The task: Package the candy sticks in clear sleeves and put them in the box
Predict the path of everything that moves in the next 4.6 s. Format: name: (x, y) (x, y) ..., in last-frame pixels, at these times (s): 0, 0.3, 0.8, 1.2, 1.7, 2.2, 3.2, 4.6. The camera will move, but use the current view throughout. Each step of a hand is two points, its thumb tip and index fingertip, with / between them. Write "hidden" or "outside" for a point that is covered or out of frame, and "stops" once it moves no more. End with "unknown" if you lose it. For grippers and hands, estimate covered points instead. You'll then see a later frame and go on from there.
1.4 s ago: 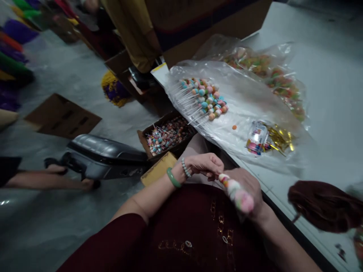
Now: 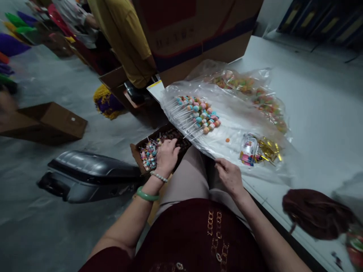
pink and orange candy stick: (209, 128) (209, 128) (249, 148) (268, 155) (245, 158) (237, 158) (227, 162) (224, 160)
round pink candy piece: hidden hidden (220, 128) (220, 128) (224, 131) (228, 135) (222, 148) (227, 152)
left hand: (178, 147)/(178, 141) (197, 139)/(196, 142) (239, 169)/(233, 178) (244, 151)/(238, 150) (220, 129)/(221, 129) (230, 136)/(230, 132) (224, 145)/(223, 146) (229, 149)/(227, 150)
right hand: (216, 165)/(211, 162) (214, 174)/(208, 171) (243, 161)/(239, 163) (264, 172)/(258, 167) (253, 171)/(247, 166) (247, 172)/(240, 169) (237, 175)/(232, 171) (230, 170)/(227, 173)

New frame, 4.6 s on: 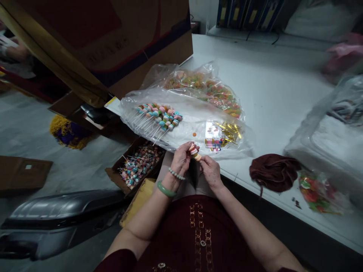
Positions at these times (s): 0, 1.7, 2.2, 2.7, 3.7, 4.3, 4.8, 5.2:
pink and orange candy stick: (195, 153) (272, 138) (252, 140) (232, 142) (210, 146) (205, 149) (211, 145) (210, 144)
round pink candy piece: (192, 146) (277, 122) (253, 126) (231, 131) (206, 135) (201, 138) (209, 135) (207, 133)
left hand: (193, 142)/(192, 144) (243, 173)/(240, 170) unknown
right hand: (200, 161)/(199, 164) (257, 149)/(259, 153) unknown

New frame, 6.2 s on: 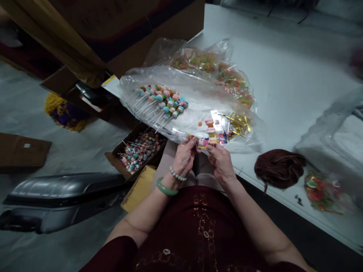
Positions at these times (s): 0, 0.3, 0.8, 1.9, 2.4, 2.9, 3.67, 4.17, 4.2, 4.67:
pink and orange candy stick: (212, 134) (218, 133) (219, 131) (210, 146) (211, 147) (216, 137) (214, 133) (222, 138) (221, 139) (210, 149)
round pink candy piece: (209, 122) (218, 120) (218, 118) (201, 136) (202, 137) (212, 124) (213, 119) (216, 124) (214, 125) (200, 140)
clear printed sleeve: (199, 141) (200, 143) (201, 145) (191, 137) (190, 136) (191, 139) (201, 142) (196, 140) (195, 140) (193, 139)
left hand: (198, 136)/(196, 139) (200, 137)/(199, 140) (206, 140)/(206, 144) (186, 133)/(191, 134) (187, 132)/(188, 134) (190, 133)/(190, 136) (207, 142)/(208, 144) (192, 136)/(196, 139) (191, 135)/(195, 139) unknown
right hand: (207, 147)/(205, 145) (207, 148)/(208, 146) (208, 146)/(211, 146) (218, 157)/(215, 154) (220, 159)/(216, 154) (218, 150)/(216, 152) (212, 147)/(213, 146) (224, 152)/(224, 151) (224, 153)/(223, 151) (219, 162)/(215, 158)

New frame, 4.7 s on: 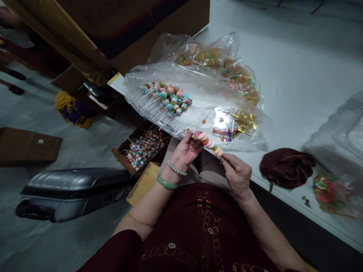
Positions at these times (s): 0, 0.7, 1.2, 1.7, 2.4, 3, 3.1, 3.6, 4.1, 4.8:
pink and orange candy stick: (213, 147) (210, 147) (210, 149) (210, 148) (208, 148) (207, 146) (207, 146) (205, 147) (204, 145) (201, 146)
clear printed sleeve: (196, 136) (192, 133) (194, 134) (192, 129) (191, 133) (193, 131) (193, 131) (196, 131) (195, 127) (190, 130)
right hand: (222, 159)/(218, 155) (222, 160)/(217, 156) (218, 159)/(215, 160) (220, 159)/(216, 155) (216, 158)/(216, 159) (217, 157)/(212, 156) (216, 157)/(212, 156) (209, 158)/(210, 158) (211, 155)/(210, 157) (207, 155)/(208, 156)

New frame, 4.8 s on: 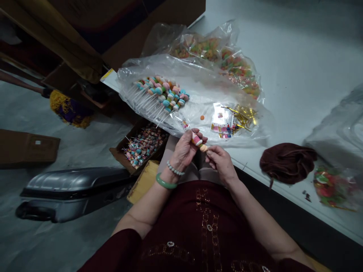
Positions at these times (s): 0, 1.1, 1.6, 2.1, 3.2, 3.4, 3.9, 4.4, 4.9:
pink and orange candy stick: (200, 144) (196, 142) (195, 142) (196, 143) (204, 141) (202, 144) (202, 147) (197, 145) (197, 157)
clear printed sleeve: (188, 128) (184, 124) (186, 127) (187, 127) (198, 125) (193, 128) (192, 132) (187, 135) (186, 143)
left hand: (192, 128)/(198, 131) (189, 124)/(191, 127) (190, 126)/(195, 131) (191, 127)/(196, 131) (200, 133)/(201, 131) (197, 128)/(201, 128) (197, 129)/(200, 133) (190, 128)/(193, 133) (187, 136)/(195, 142)
right hand: (206, 153)/(207, 153) (201, 150)/(205, 152) (197, 150)/(199, 152) (200, 147)/(198, 152) (207, 142)/(206, 147) (204, 144)/(203, 150) (202, 147)/(204, 152) (203, 154)/(205, 150) (204, 169)/(205, 169)

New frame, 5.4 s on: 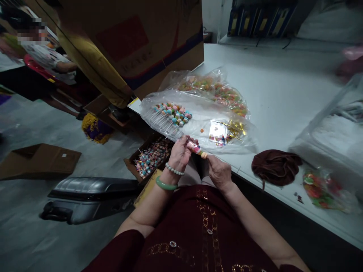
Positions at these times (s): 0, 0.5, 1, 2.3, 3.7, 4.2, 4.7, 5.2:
pink and orange candy stick: (199, 151) (198, 147) (192, 150) (196, 150) (193, 146) (192, 147) (192, 146) (195, 143)
clear printed sleeve: (190, 143) (192, 136) (183, 142) (187, 138) (186, 141) (185, 141) (185, 140) (190, 137)
left hand: (189, 133)/(189, 138) (200, 139)/(199, 139) (186, 136)/(187, 139) (191, 136)/(195, 142) (187, 135)/(188, 139) (185, 134)/(188, 140) (187, 136)/(189, 141) (197, 140)/(201, 146)
right hand: (209, 160)/(204, 159) (203, 157)/(204, 157) (198, 159)/(197, 160) (202, 157)/(200, 160) stops

